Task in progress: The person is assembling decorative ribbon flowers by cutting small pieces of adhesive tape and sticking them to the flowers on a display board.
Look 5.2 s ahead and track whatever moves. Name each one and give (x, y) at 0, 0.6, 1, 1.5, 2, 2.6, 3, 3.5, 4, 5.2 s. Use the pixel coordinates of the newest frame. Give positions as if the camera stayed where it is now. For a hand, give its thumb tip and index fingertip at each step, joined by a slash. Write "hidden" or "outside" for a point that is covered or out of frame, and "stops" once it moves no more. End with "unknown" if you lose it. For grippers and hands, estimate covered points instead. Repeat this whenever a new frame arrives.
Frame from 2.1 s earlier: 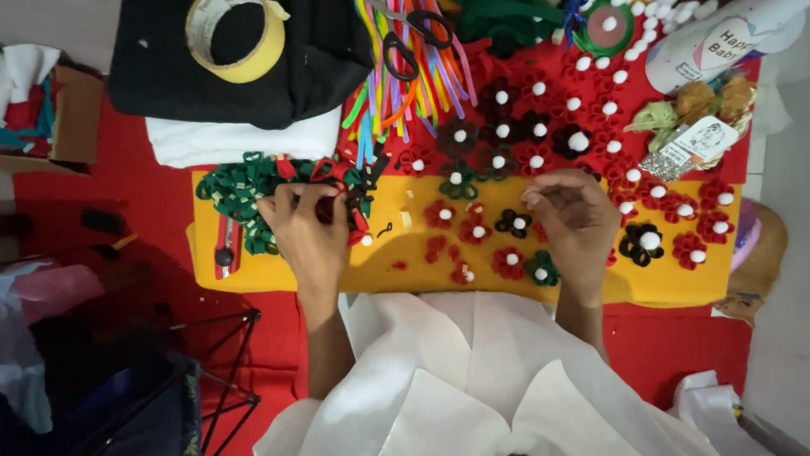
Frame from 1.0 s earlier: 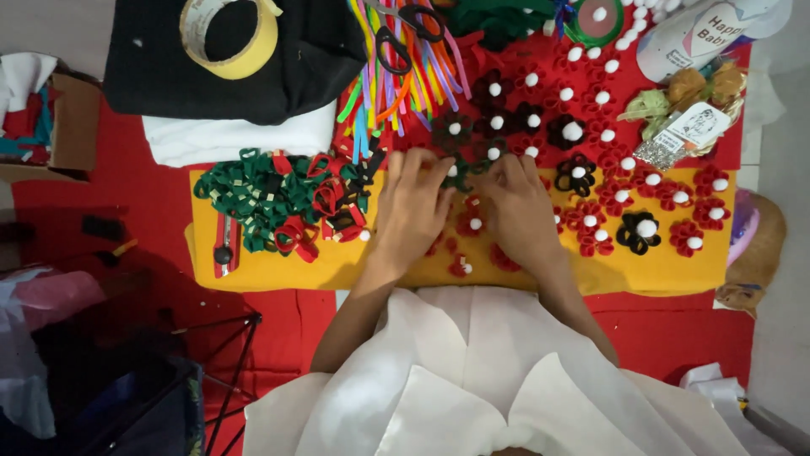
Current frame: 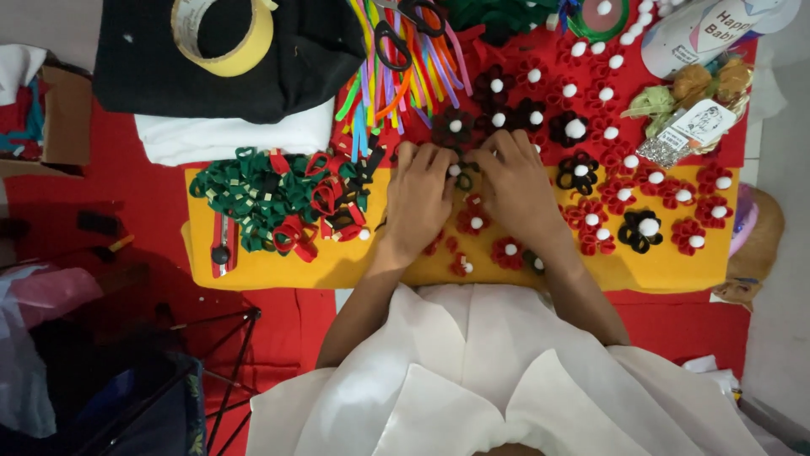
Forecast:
left hand: (450, 176)/(454, 164) (451, 178)/(455, 167) (449, 177)/(454, 159) (411, 190)/(409, 183) (379, 214)/(373, 198) (402, 213)/(406, 204) (403, 196)/(405, 183) (404, 198)/(401, 200) (372, 222)/(373, 217) (421, 267)/(425, 250)
right hand: (491, 169)/(469, 164) (485, 193)/(470, 191) (492, 183)/(480, 185) (525, 164)/(516, 161) outside/(705, 18) (551, 179)/(550, 174) (550, 223)/(549, 218) (499, 203)/(493, 197) (491, 194)/(486, 196) (461, 275)/(467, 264)

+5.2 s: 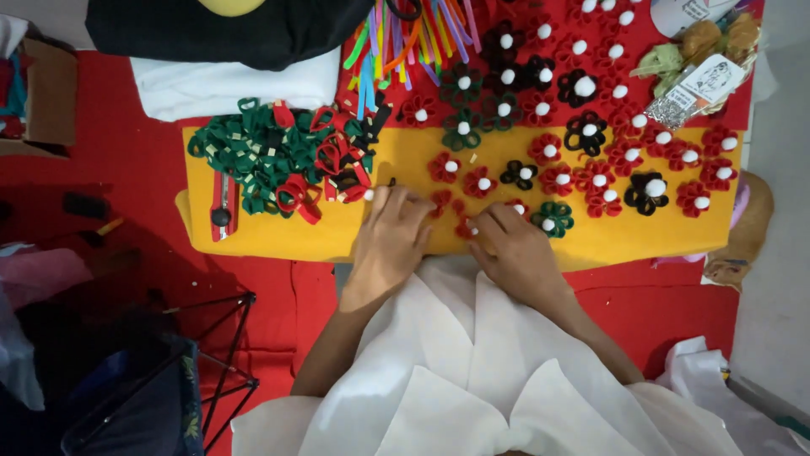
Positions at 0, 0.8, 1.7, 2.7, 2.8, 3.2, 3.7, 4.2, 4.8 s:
small white pom-pom: (475, 231) (475, 231) (475, 231) (475, 231) (475, 231) (466, 228) (446, 217) (429, 202) (438, 202)
left hand: (427, 229)/(432, 211) (426, 228)/(433, 187) (442, 214)/(443, 181) (444, 227)/(448, 192) (445, 230)/(450, 196) (478, 230)/(457, 227) (451, 219)/(449, 214) (432, 203)/(432, 193) (449, 207)/(450, 205)
right hand: (468, 238)/(474, 226) (452, 204)/(458, 216) (461, 202)/(467, 207) (483, 209)/(490, 213) (478, 211)/(486, 222) (471, 210)/(482, 217) (488, 204)/(488, 199) (453, 213)/(464, 212) (514, 185)/(516, 185)

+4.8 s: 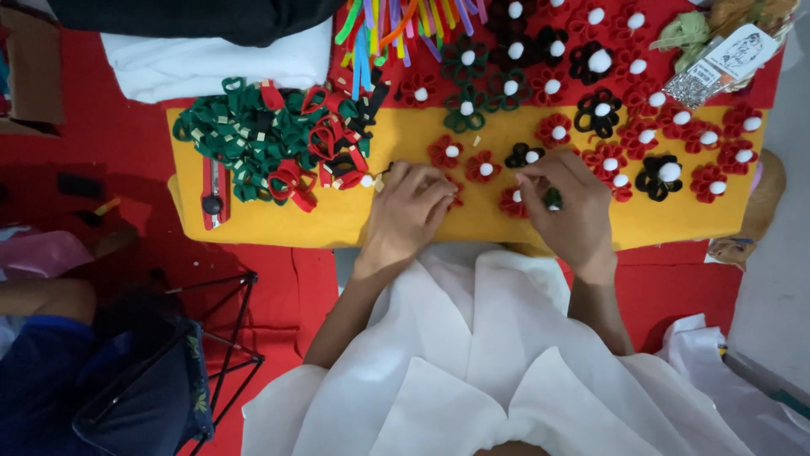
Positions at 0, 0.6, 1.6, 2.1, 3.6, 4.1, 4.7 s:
green ribbon loop: hidden hidden hidden hidden (380, 167) (405, 176) (417, 176)
left hand: (449, 195)/(450, 194) (451, 197)/(449, 189) (436, 209)/(443, 176) (324, 158)/(326, 153) (372, 170)/(359, 156) (393, 172)/(391, 169) (408, 166)/(409, 163)
right hand: (519, 173)/(520, 173) (507, 173)/(509, 164) (465, 197)/(463, 188) (532, 145)/(535, 127) (412, 176)/(408, 152) (414, 164)/(412, 163) (432, 163)/(421, 161)

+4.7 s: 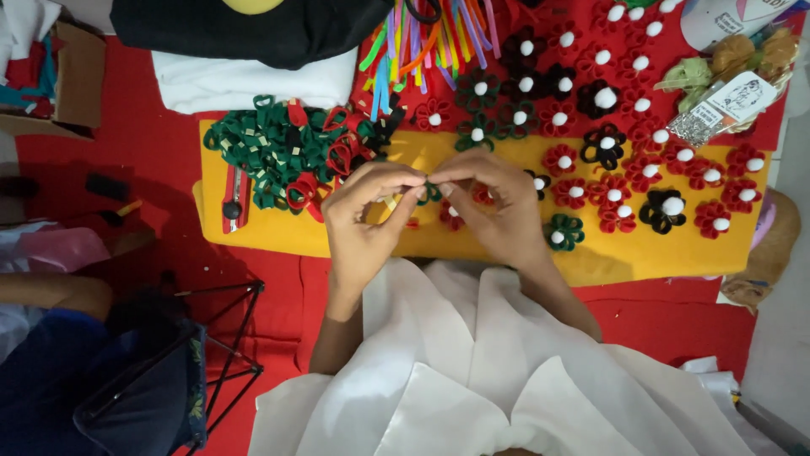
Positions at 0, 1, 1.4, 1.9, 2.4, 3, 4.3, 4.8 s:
green ribbon loop: (429, 193) (447, 178) (469, 176) (507, 159) stops
green ribbon loop: hidden hidden hidden hidden hidden hidden (285, 159) (318, 158)
left hand: (421, 183)/(422, 180) (418, 203)/(423, 134) (448, 248)/(444, 145) (393, 200)/(381, 129) (357, 175)/(336, 129) (253, 162)/(245, 137) (266, 159)/(270, 162) (294, 163)/(288, 158)
right hand: (443, 181)/(433, 179) (461, 180)/(466, 174) (475, 178)/(484, 168) (520, 161)/(522, 156) (529, 156)/(524, 156) (515, 159)/(523, 162) (529, 161)/(533, 166) (360, 190)/(353, 128)

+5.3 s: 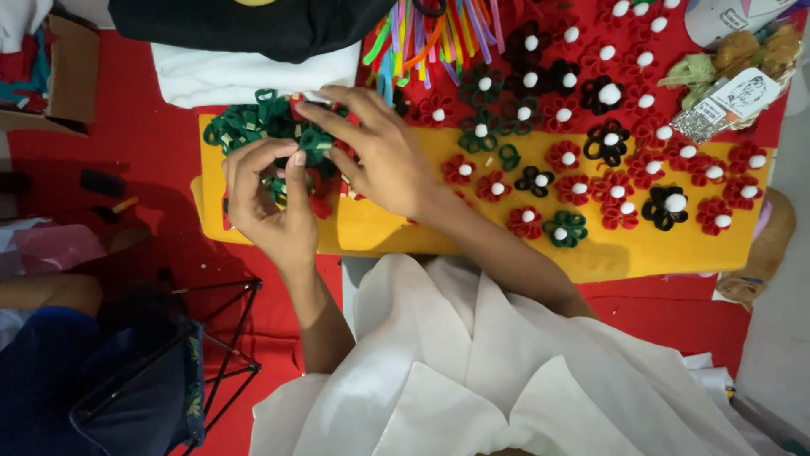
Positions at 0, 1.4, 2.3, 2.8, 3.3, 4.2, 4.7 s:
green ribbon loop: (315, 146) (503, 129) (520, 146) stops
green ribbon loop: hidden hidden hidden hidden hidden (276, 187) (325, 166)
left hand: (295, 148)/(293, 148) (358, 178)/(352, 152) (375, 184)/(372, 158) (378, 183)/(376, 155) (364, 177)/(366, 153) (288, 171)/(284, 159) (321, 169)/(324, 169)
right hand: (329, 144)/(299, 111) (517, 130)/(516, 120) (533, 140)/(523, 138) (525, 150)/(527, 145) (521, 145)/(526, 149) (596, 147)/(598, 151) (515, 172)/(516, 176)

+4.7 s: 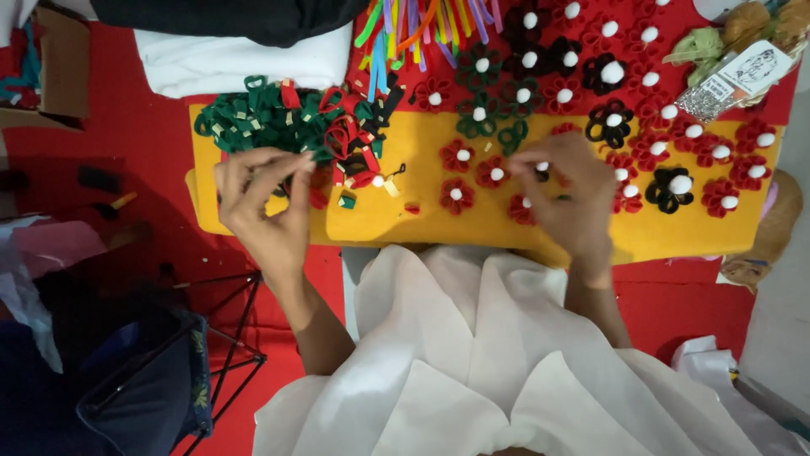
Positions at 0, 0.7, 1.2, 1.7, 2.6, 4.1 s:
green ribbon loop: (315, 156) (419, 176) (540, 135) (528, 132) stops
left hand: (312, 159)/(314, 159) (399, 178)/(408, 177) (396, 177)/(397, 165) (380, 174)/(379, 159) (258, 144)/(226, 131) (243, 129)/(250, 142)
right hand: (512, 157)/(513, 162) (424, 179)/(429, 167) (550, 119)/(554, 123) (534, 117)/(538, 121) (590, 127)/(585, 121) (537, 154)/(528, 153)

